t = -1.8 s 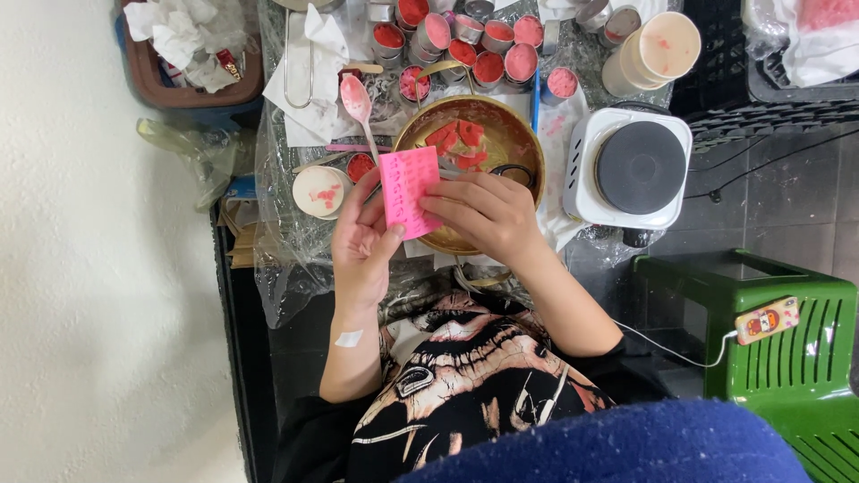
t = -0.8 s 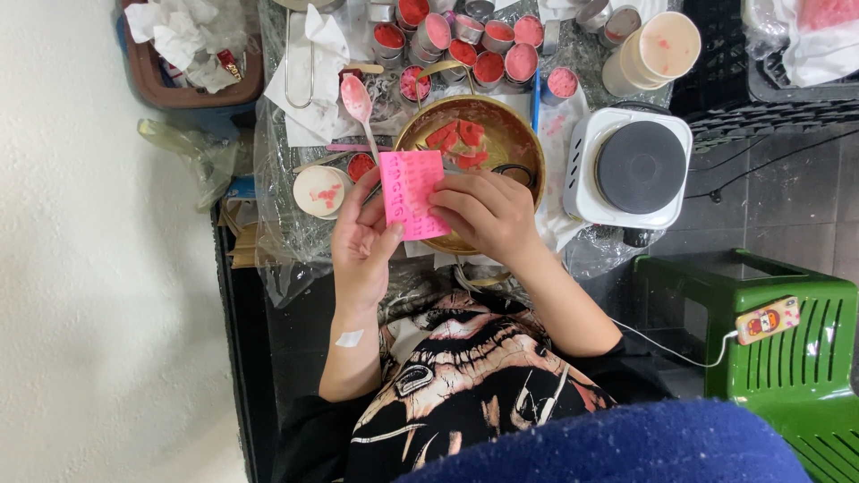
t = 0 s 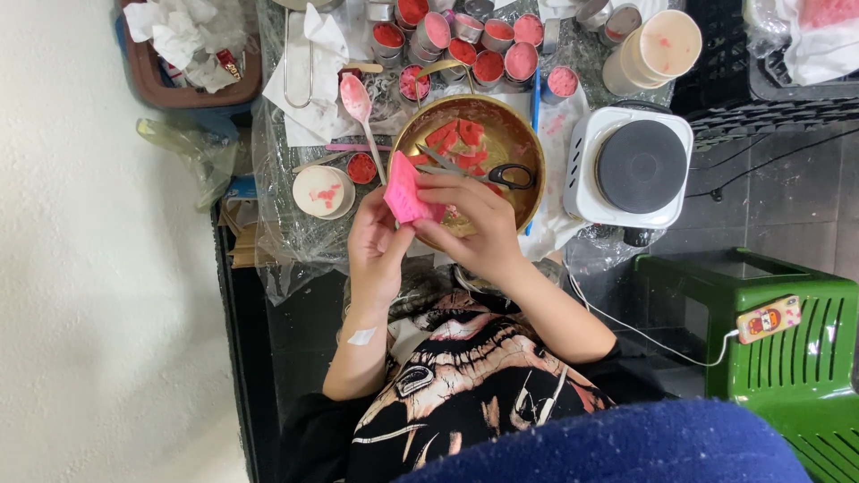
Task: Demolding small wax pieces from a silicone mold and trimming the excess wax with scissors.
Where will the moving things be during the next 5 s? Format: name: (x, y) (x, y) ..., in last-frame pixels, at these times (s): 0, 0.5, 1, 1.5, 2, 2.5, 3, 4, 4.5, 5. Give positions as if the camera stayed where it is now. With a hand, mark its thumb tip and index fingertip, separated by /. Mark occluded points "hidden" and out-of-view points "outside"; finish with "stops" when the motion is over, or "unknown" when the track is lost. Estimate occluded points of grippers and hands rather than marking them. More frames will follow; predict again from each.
pink silicone alphabet mold: (408, 193) (403, 202) (412, 201) (420, 196) (426, 206) (429, 202) (420, 200) (419, 185) (420, 182) (426, 182)
left hand: (411, 227)/(394, 189) (412, 231)/(399, 196) (401, 219)/(402, 199) (415, 218)/(415, 202) (408, 227)/(409, 205) (409, 223)/(415, 214) (416, 226)/(415, 217) (428, 227)/(414, 225) (427, 228)/(413, 227) (431, 230)/(420, 226)
right hand: (416, 225)/(423, 194) (424, 227)/(420, 201) (418, 227)/(424, 192) (430, 213)/(438, 198) (416, 227)/(428, 199) (422, 227)/(431, 197) (429, 228)/(429, 201) (430, 211)/(435, 199) (429, 217)/(427, 190) (435, 208)/(444, 199)

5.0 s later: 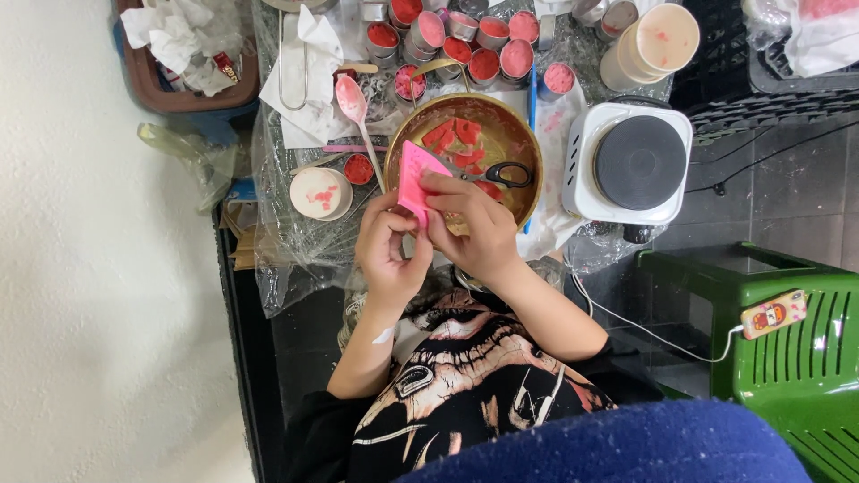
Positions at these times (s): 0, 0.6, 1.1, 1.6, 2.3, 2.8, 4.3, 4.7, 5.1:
pink silicone alphabet mold: (419, 181) (416, 183) (413, 184) (416, 183) (418, 198) (413, 193) (319, 124) stops
pale pink wax sheet with letters: (425, 177) (424, 179) (420, 180) (423, 178) (448, 183) (473, 170) (462, 184) (457, 185) (456, 194)
left hand: (425, 229)/(414, 225) (407, 214)/(403, 199) (405, 212)/(399, 200) (413, 220)/(400, 216) (402, 219)/(394, 212) (382, 214)/(377, 203) (327, 138)/(276, 89) (349, 142)/(289, 92) (459, 190)/(459, 171)
right hand: (427, 207)/(436, 198) (426, 208)/(434, 199) (431, 199)/(437, 190) (426, 203)/(431, 191) (459, 185)/(456, 181) (498, 158)/(488, 158) (478, 178)/(483, 133) (482, 175)/(482, 144) (482, 187)/(489, 156)

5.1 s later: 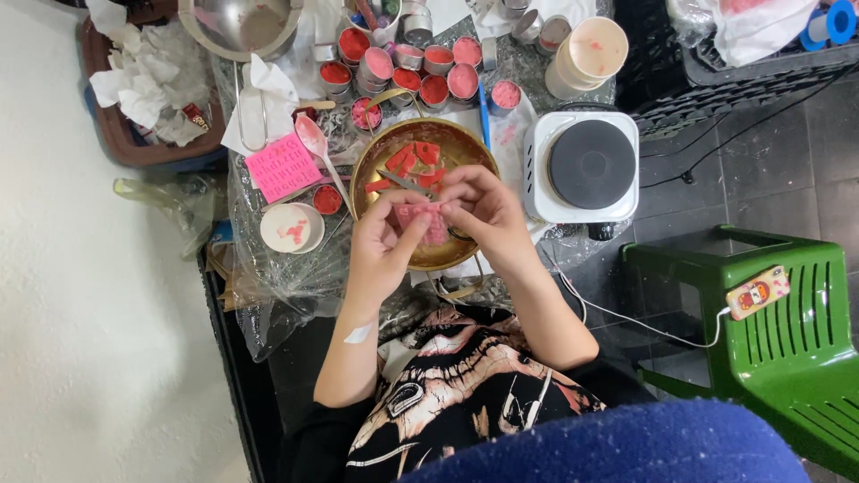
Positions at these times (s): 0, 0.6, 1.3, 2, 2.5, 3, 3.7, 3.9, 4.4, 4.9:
pale pink wax sheet with letters: (421, 221) (415, 220) (400, 216) (413, 218) (404, 212) (388, 206) (374, 202) (368, 207) (378, 206) (388, 204)
black-handled scissors: (429, 195) (429, 195) (429, 195) (429, 195) (429, 195) (428, 193) (428, 215) (446, 227) (473, 232) (440, 267)
left hand: (423, 217)/(421, 199) (411, 214)/(411, 200) (409, 226)/(412, 197) (420, 220)/(425, 194) (419, 221)/(413, 182) (400, 221)/(382, 181) (381, 214)/(364, 185) (376, 214)/(366, 196) (386, 214)/(377, 197) (397, 213)/(386, 192)
right hand: (445, 211)/(448, 182) (452, 202)/(453, 185) (444, 212)/(440, 208) (438, 227)/(429, 228) (434, 218)/(433, 213) (438, 211)/(440, 191) (453, 236)/(446, 201) (462, 235)/(450, 202) (477, 258)/(463, 223) (448, 302)/(439, 274)

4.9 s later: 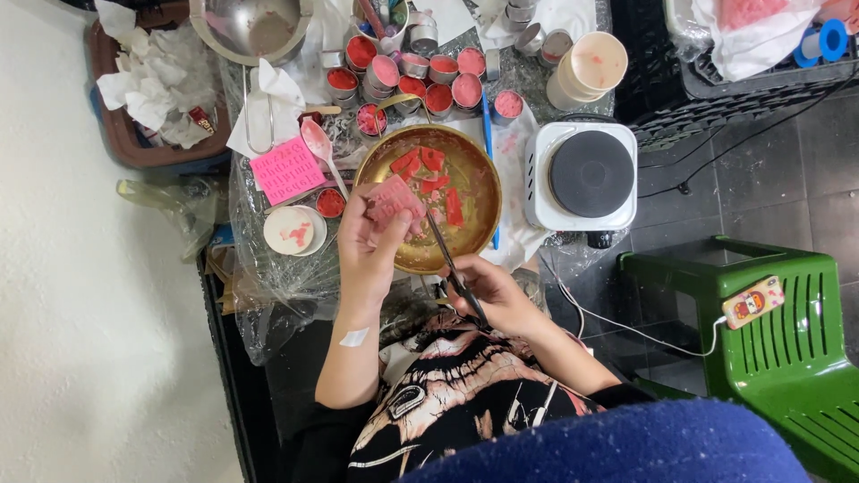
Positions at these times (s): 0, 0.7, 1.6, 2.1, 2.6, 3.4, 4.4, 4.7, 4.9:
pale pink wax sheet with letters: (396, 204) (395, 202) (396, 208) (396, 211) (410, 211) (422, 215) (434, 218) (399, 190) (414, 212)
black-handled scissors: (450, 264) (451, 263) (451, 270) (465, 274) (467, 276) (467, 278) (486, 278) (495, 218) (470, 188)
left hand: (405, 213)/(395, 192) (410, 212)/(394, 190) (402, 220)/(396, 189) (402, 227)/(398, 187) (403, 222)/(397, 190) (412, 223)/(420, 187) (433, 229)/(432, 194) (404, 211)/(387, 179) (419, 225)/(405, 202)
right hand: (452, 303)/(444, 275) (455, 304)/(445, 277) (463, 315)/(444, 285) (483, 315)/(465, 291) (484, 313)/(464, 289) (488, 321)/(466, 294) (500, 309)/(482, 286) (487, 264)/(484, 226) (442, 235)/(461, 190)

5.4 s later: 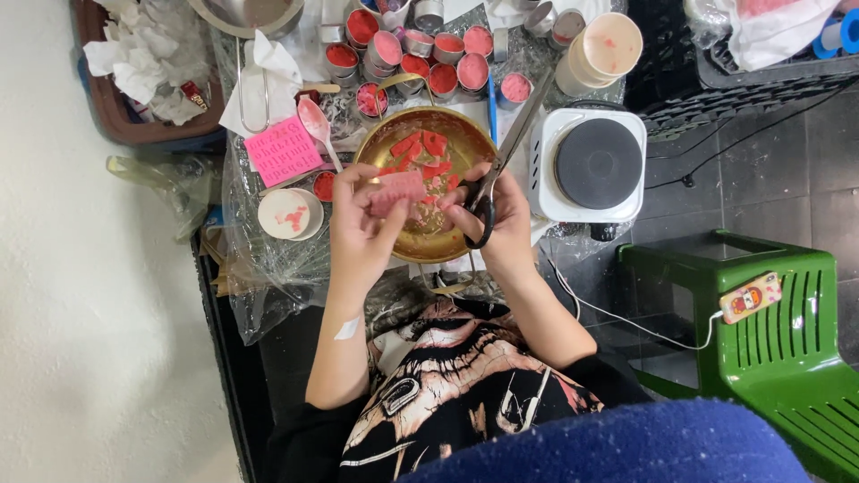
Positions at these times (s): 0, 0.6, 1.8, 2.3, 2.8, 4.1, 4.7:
pale pink wax sheet with letters: (397, 192) (415, 203) (408, 193) (413, 186) (417, 188) (432, 207) (425, 215)
black-handled scissors: (494, 172) (471, 183) (482, 207) (449, 260) (451, 258) (489, 179) (487, 180)
left hand: (402, 200)/(378, 174) (425, 226)/(424, 208) (424, 210)/(417, 202) (416, 207)/(419, 198) (427, 215)/(424, 211) (298, 212)/(287, 214) (422, 232)/(409, 191)
right hand: (450, 210)/(468, 177) (440, 225)/(453, 188) (463, 252)/(465, 203) (442, 298)/(441, 267) (451, 308)/(441, 272) (452, 217)/(467, 188) (450, 223)/(463, 187)

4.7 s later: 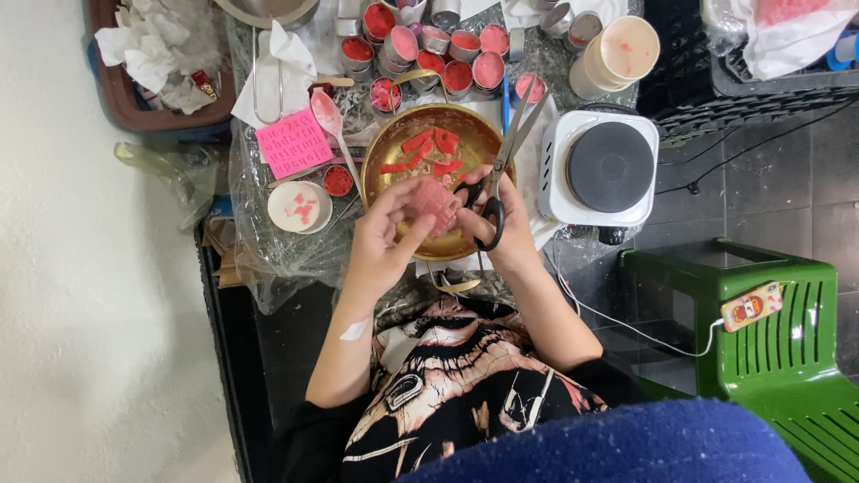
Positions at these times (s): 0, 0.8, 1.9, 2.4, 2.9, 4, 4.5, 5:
pale pink wax sheet with letters: (434, 205) (403, 178) (413, 177) (421, 181) (438, 192) (443, 207) (444, 217) (446, 217)
black-handled scissors: (497, 173) (470, 249) (465, 254) (469, 257) (473, 263) (487, 271) stops
left hand: (430, 221)/(419, 180) (413, 199)/(379, 142) (420, 199)/(397, 147) (408, 193)/(402, 151) (421, 198)/(436, 158) (439, 213)/(439, 183) (442, 224)/(454, 205) (447, 218)/(456, 205)
right hand: (458, 214)/(472, 179) (476, 292)/(459, 266) (465, 291)/(454, 270) (473, 299)/(463, 275) (485, 305)/(469, 281) (498, 311)/(481, 285) stops

